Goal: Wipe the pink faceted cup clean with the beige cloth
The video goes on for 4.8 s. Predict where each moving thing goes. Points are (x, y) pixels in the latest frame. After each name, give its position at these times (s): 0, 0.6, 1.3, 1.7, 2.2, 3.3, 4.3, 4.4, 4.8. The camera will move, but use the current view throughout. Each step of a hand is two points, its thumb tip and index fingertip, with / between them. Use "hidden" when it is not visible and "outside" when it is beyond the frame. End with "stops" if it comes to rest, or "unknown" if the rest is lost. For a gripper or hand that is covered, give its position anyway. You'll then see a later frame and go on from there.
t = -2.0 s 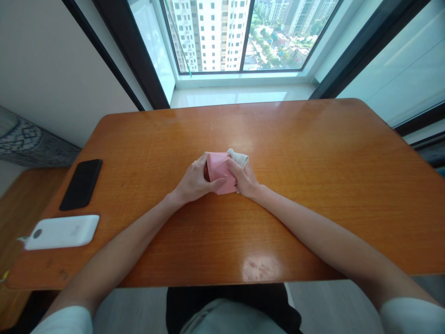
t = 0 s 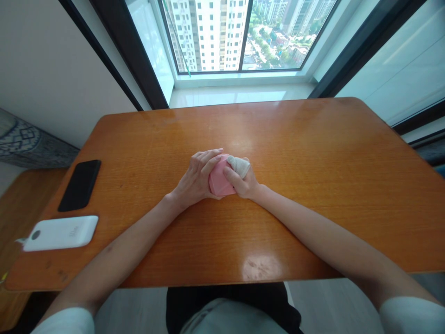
beige cloth: (239, 166) (239, 157) (236, 162) (236, 162) (237, 158) (234, 167) (236, 163) (236, 167) (233, 179)
left hand: (228, 193)/(222, 158) (228, 192)/(226, 156) (227, 184)/(219, 157) (228, 195)/(217, 152) (231, 197)/(225, 156) (215, 158)/(221, 159) (233, 194)/(218, 156) (232, 189)/(219, 157) (224, 174)/(229, 164)
right hand: (219, 168)/(232, 179) (226, 154)/(225, 167) (219, 166)/(223, 176) (218, 164)/(223, 174) (221, 158)/(221, 169) (211, 176)/(228, 179) (220, 168)/(222, 174) (217, 174)/(224, 179) (213, 192)/(231, 191)

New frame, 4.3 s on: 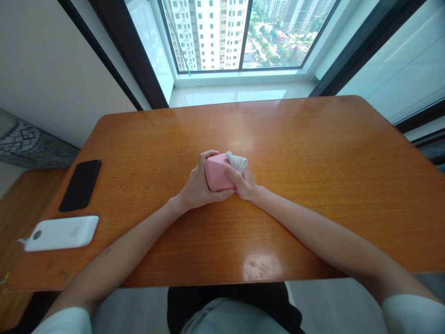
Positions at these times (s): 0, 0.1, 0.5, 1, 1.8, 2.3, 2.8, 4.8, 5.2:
pink faceted cup: (219, 173) (218, 174) (216, 177) (216, 177) (223, 172) (228, 176) (227, 174) stops
beige cloth: (237, 162) (237, 166) (234, 179) (233, 180) (240, 155) (244, 187) (239, 194) (242, 184) (240, 188)
left hand: (234, 193)/(218, 155) (232, 189)/(220, 157) (225, 174)/(229, 164) (220, 169)/(230, 166) (225, 201)/(213, 142) (233, 210)/(223, 149) (232, 202)/(225, 154) (232, 204)/(220, 144) (232, 199)/(220, 147)
right hand: (221, 168)/(222, 173) (217, 174)/(225, 179) (214, 191)/(232, 190) (214, 189)/(232, 191) (225, 150)/(230, 164) (224, 153)/(223, 162) (240, 145)/(230, 165) (222, 151)/(221, 159) (229, 147)/(225, 161)

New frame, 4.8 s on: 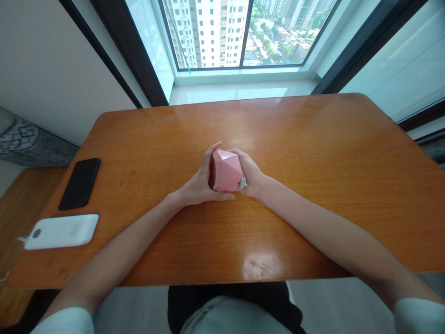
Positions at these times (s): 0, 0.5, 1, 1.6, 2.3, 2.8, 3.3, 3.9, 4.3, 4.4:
beige cloth: (243, 183) (240, 187) (243, 163) (245, 169) (251, 152) (252, 150) (250, 150) (243, 186) (248, 156) (248, 164)
left hand: (233, 203)/(220, 142) (233, 198)/(221, 146) (229, 206)/(223, 149) (205, 168)/(230, 156) outside (187, 168)/(180, 149) outside (228, 188)/(236, 174) (235, 196)/(230, 153) (231, 188)/(230, 152)
right hand: (222, 150)/(222, 158) (229, 146)/(225, 159) (229, 160)/(225, 170) (222, 169)/(231, 180) (237, 148)/(239, 158) (238, 147)/(240, 158) (237, 145)/(241, 155) (239, 138)/(233, 156) (238, 151)/(227, 159) (231, 168)/(227, 172)

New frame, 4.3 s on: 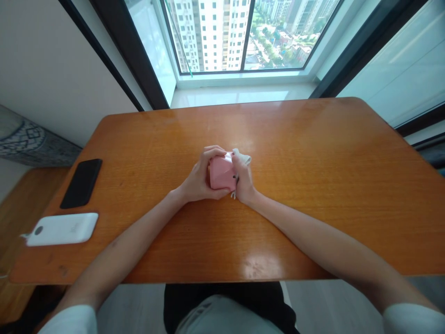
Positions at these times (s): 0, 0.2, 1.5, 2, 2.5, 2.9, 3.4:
beige cloth: (242, 159) (242, 166) (241, 163) (236, 169) (236, 158) (242, 153) (239, 169)
left hand: (230, 197)/(224, 155) (225, 189)/(225, 154) (218, 199)/(218, 145) (222, 190)/(223, 152) (228, 214)/(219, 158) (227, 209)/(217, 148) (218, 201)/(220, 146)
right hand: (232, 153)/(222, 161) (225, 169)/(222, 173) (225, 158)/(229, 172) (216, 176)/(225, 182) (235, 150)/(224, 165) (231, 147)/(233, 161) (216, 169)/(228, 179)

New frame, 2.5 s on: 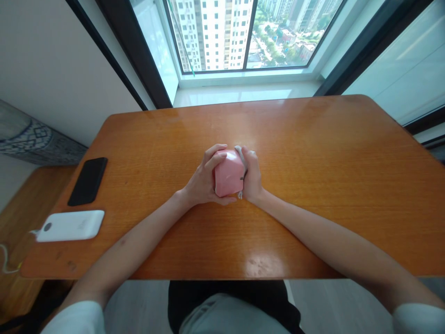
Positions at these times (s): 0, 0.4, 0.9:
beige cloth: (241, 156) (248, 151) (244, 167)
left hand: (233, 212)/(224, 156) (232, 207)/(223, 146) (223, 199)/(225, 144)
right hand: (241, 148)/(229, 163) (237, 145)/(238, 160) (221, 168)/(233, 178)

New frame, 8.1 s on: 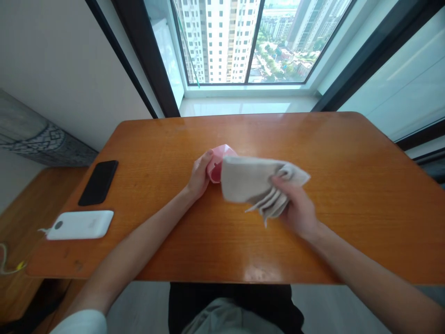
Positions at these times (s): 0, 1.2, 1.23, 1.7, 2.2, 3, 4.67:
pink faceted cup: (218, 163) (222, 166) (222, 166) (219, 169) (217, 173) hidden hidden
beige cloth: (261, 184) (237, 161) (236, 162) (228, 168) (225, 163) (224, 166) (226, 168)
left hand: (211, 149)/(217, 163) (229, 177)/(221, 154) (229, 177)/(222, 156) (230, 174)/(222, 169) (229, 173)/(220, 162) stops
right hand: (268, 173)/(255, 176) (235, 171)/(231, 147) (232, 175)/(228, 150) (220, 189)/(212, 166) (219, 176)/(211, 155) (211, 181)/(204, 163) (219, 178)/(211, 160)

